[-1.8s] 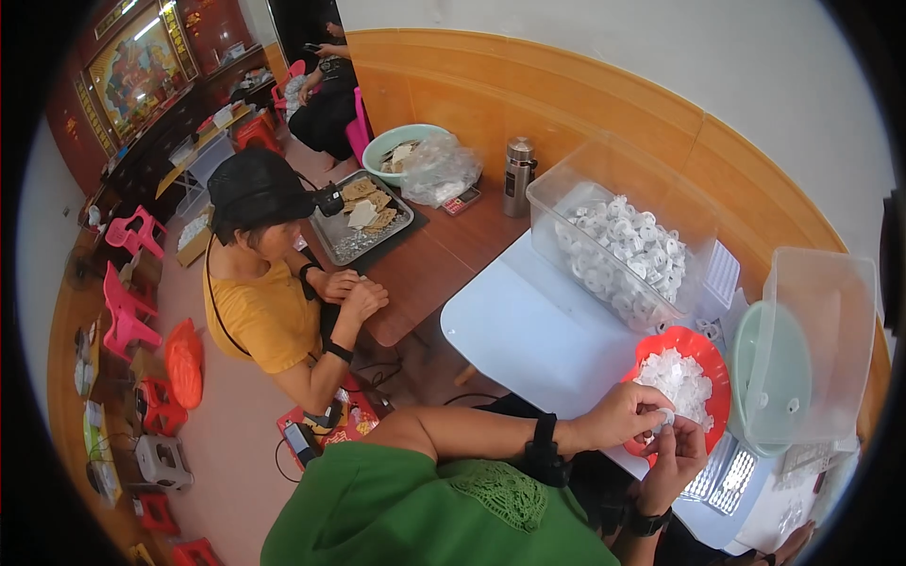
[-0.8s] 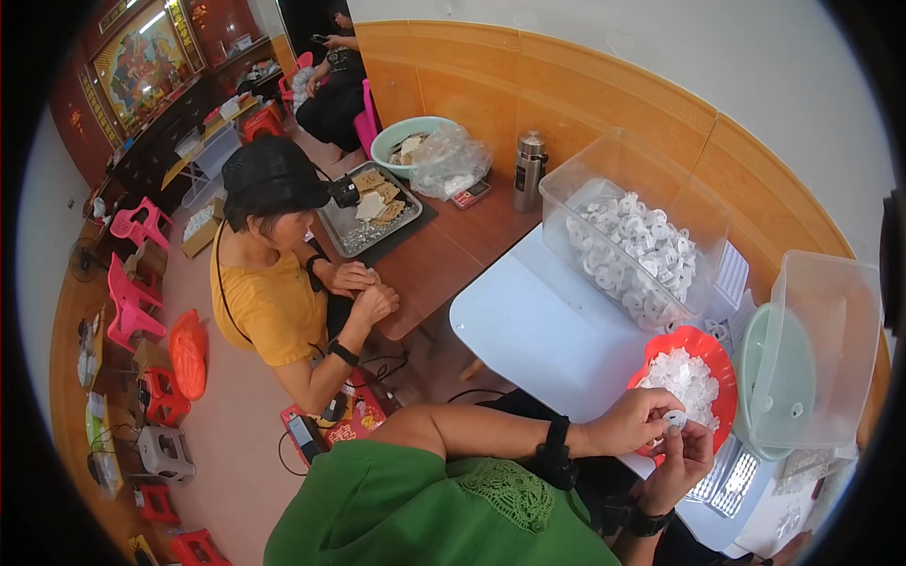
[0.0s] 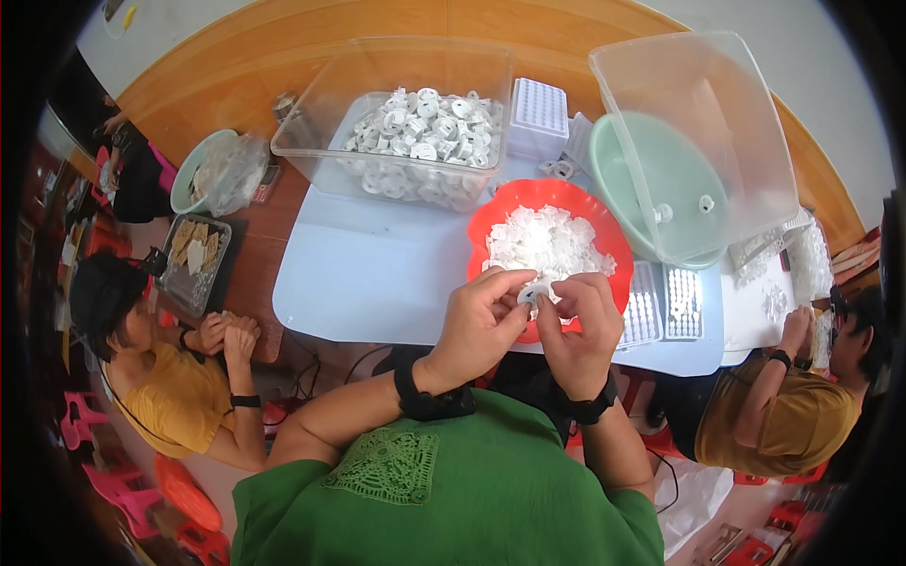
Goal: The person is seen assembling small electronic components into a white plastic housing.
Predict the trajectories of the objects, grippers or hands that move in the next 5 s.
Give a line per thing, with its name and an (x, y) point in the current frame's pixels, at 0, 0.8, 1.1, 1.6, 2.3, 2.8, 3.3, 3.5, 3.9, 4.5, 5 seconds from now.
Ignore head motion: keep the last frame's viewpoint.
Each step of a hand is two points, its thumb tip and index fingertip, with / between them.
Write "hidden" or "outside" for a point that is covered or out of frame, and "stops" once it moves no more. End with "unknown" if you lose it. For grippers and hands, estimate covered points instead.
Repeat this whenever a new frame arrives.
round white plastic housing: (535, 294) (541, 302) (539, 302) (494, 242) hidden hidden hidden hidden hidden hidden hidden
round white plastic housing: (664, 212) (664, 212) (664, 212) (664, 212) (664, 212) (664, 212) hidden hidden hidden (575, 307) (538, 315)
left hand: (526, 307)/(535, 277) (531, 310)/(545, 285) (531, 308)/(542, 284) (486, 247)/(501, 229) (402, 111)/(392, 88) (462, 267)/(466, 244) (448, 274)/(449, 261) (458, 275)/(460, 262) (461, 274)/(463, 262) (481, 299)/(494, 271) (522, 326)/(547, 301)
right hand: (546, 299)/(558, 290) (552, 311)/(557, 303) (551, 310)/(552, 307) (579, 307)/(580, 303) (687, 296)/(686, 296) (684, 233)/(682, 210) (667, 224)/(669, 206) (673, 226)/(672, 215) (688, 177)/(689, 165) (582, 326)/(581, 308) (544, 335)/(546, 319)

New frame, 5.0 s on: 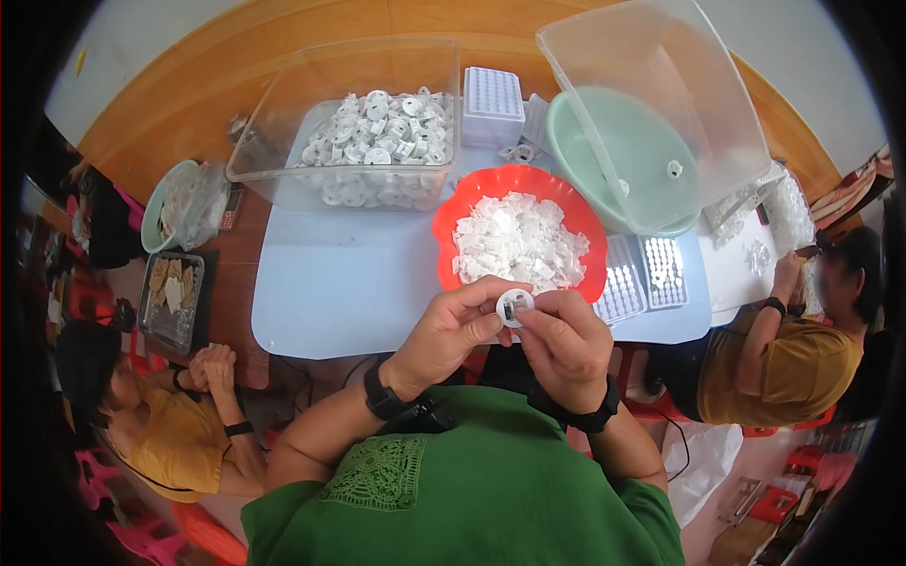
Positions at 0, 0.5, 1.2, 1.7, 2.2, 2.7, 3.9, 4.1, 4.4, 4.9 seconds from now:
round white plastic housing: (515, 307) (519, 307) (501, 293) (506, 295) (514, 301) (534, 311) (548, 321) (548, 324) (550, 326) (550, 319)
small silver button battery: hidden hidden hidden hidden hidden (601, 313) (548, 319) (548, 323) (546, 326) hidden
left hand: (500, 321)/(523, 291) (509, 311)/(527, 295) (483, 291)/(502, 281) (488, 294)/(506, 277) (496, 301)/(514, 285) (520, 309)/(537, 297) (539, 326)/(553, 306) (541, 331)/(556, 311) (541, 328)/(556, 312) (539, 318)/(553, 304)
right hand: (525, 326)/(524, 310) (549, 329)/(558, 307) (665, 310)/(664, 305) (650, 293)/(655, 292) (671, 294)/(669, 292) (612, 314)/(615, 303) (559, 323)/(565, 324) (559, 324)/(568, 324) (562, 336)/(572, 329) (578, 351)/(578, 330)

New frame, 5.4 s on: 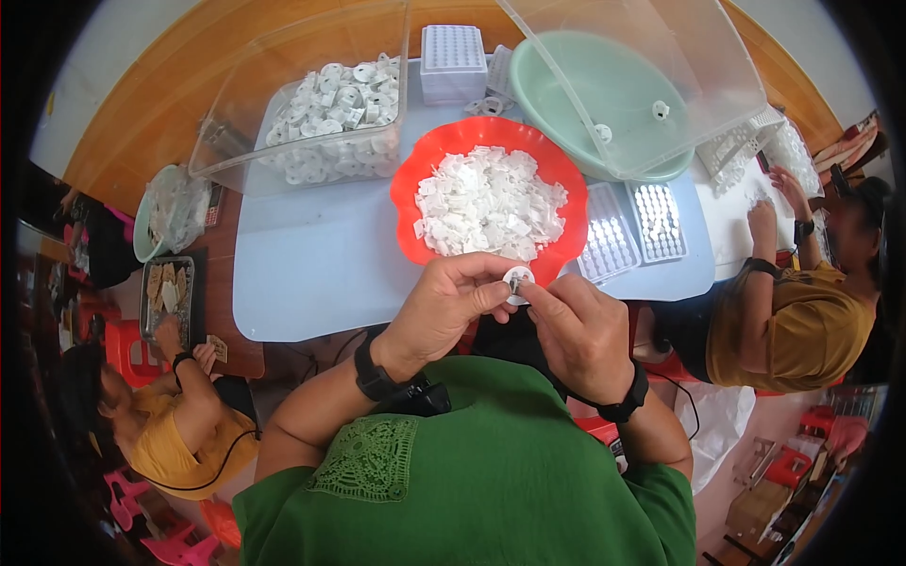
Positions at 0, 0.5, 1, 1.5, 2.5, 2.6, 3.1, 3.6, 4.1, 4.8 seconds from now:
round white plastic housing: (518, 284) (494, 268) (494, 265) (504, 267) (516, 293) (517, 293) (518, 290) (515, 296) (518, 296) (522, 293)
left hand: (508, 287)/(524, 270) (479, 266)/(496, 249) (476, 263)/(491, 247) (487, 267)/(507, 251) (509, 301)/(521, 278) (506, 301)/(521, 277) (510, 297)/(523, 276) (509, 300)/(522, 283) (510, 301)/(526, 282) (515, 297)/(528, 278)
right hand: (541, 315)/(531, 284) (666, 249)/(665, 244) (644, 232)/(643, 231) (667, 236)/(669, 233) (539, 302)/(538, 293) (539, 301)/(540, 294) (534, 305)/(539, 299) (530, 309)/(536, 309) (532, 302)/(550, 301) (538, 303)/(545, 298)

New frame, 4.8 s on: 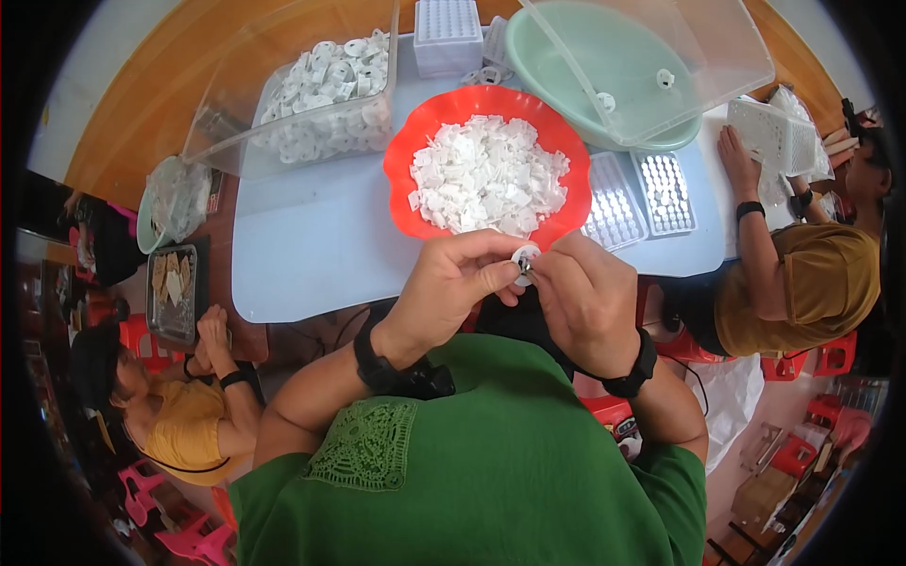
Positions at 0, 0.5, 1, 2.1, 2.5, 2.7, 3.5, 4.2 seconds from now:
round white plastic housing: (525, 265) (524, 258) (526, 252) (520, 268) (520, 269) (518, 273) (450, 248) (418, 231)
left hand: (517, 268)/(532, 249) (514, 260)/(533, 241) (514, 252)/(529, 235) (518, 294)/(528, 252) (521, 294)/(532, 257) (518, 297)/(530, 258) (430, 248)/(459, 225) (396, 233)/(421, 213)
right hand: (543, 275)/(550, 269) (537, 258)/(546, 255) (531, 249)/(546, 244) (532, 289)/(529, 277) (536, 287)/(533, 273) (535, 293)/(531, 282) (560, 214)/(561, 210) (530, 217)/(525, 218)

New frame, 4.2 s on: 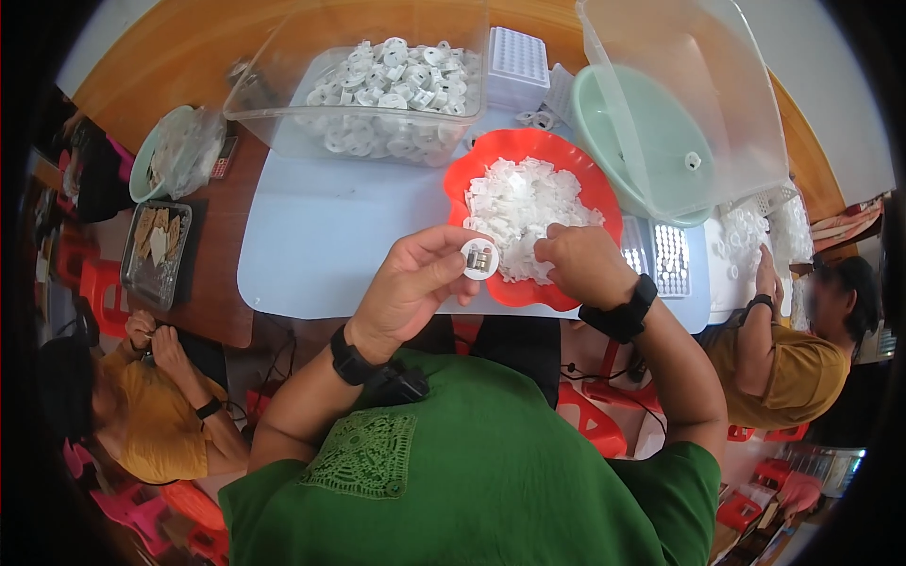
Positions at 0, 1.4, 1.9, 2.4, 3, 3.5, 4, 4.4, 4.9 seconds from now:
round white plastic housing: (478, 259) (539, 277) (544, 275) (547, 277) (548, 284) (539, 289) (539, 287) (534, 288) (542, 273)
small white plastic battery cover: hidden (553, 264) (551, 274) (552, 276) (549, 281) (542, 286) (540, 285) (535, 286) (544, 273)
left hand: (459, 256)/(481, 241) (523, 275)/(545, 258) (526, 276)/(545, 256) (534, 276)/(552, 257) (535, 278)/(554, 260) (532, 287)/(549, 271) (528, 280)/(549, 265) (530, 282)/(544, 266) (521, 276)/(541, 251)
right hand: (558, 261)/(553, 261) (565, 274)/(571, 262) (563, 284)/(565, 275) (564, 285)/(569, 276) (548, 287)/(564, 281) (539, 294)/(555, 293) (546, 293)/(554, 286) (547, 290)/(549, 278) (557, 276)/(556, 268)

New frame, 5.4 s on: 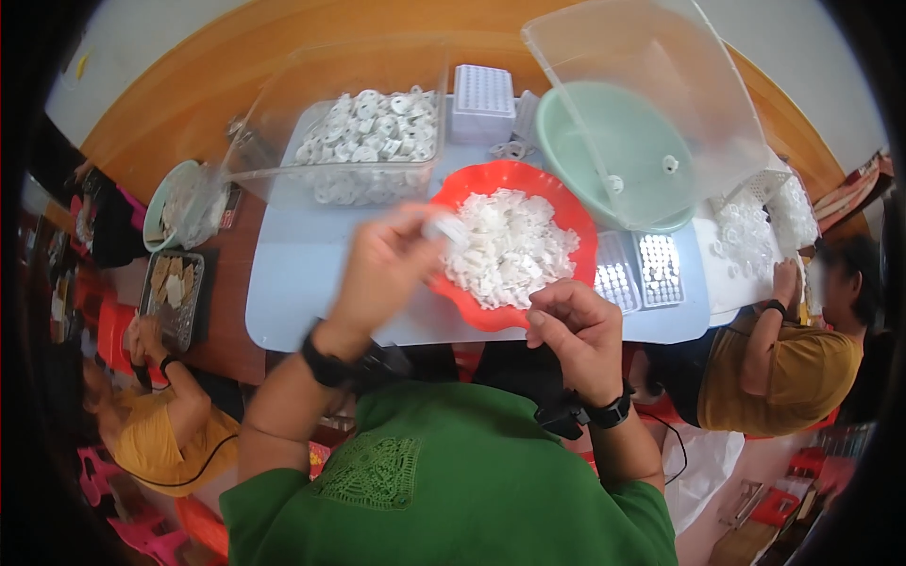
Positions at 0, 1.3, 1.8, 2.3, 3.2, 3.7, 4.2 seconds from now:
round white plastic housing: (614, 184) hidden (631, 140) (536, 315) (508, 337) (507, 328) (495, 333)
left hand: (442, 242)/(453, 219) (442, 295)/(431, 266) (440, 295)/(433, 267) (490, 337)/(497, 280) (510, 370)/(519, 320) (512, 344)/(508, 313) (489, 325)/(508, 312)
right hand: (534, 316)/(535, 302) (622, 198)/(618, 184) (646, 154)/(638, 154) (531, 337)/(511, 317) (520, 336)/(480, 329) (525, 324)/(520, 321) (521, 328)/(522, 333)

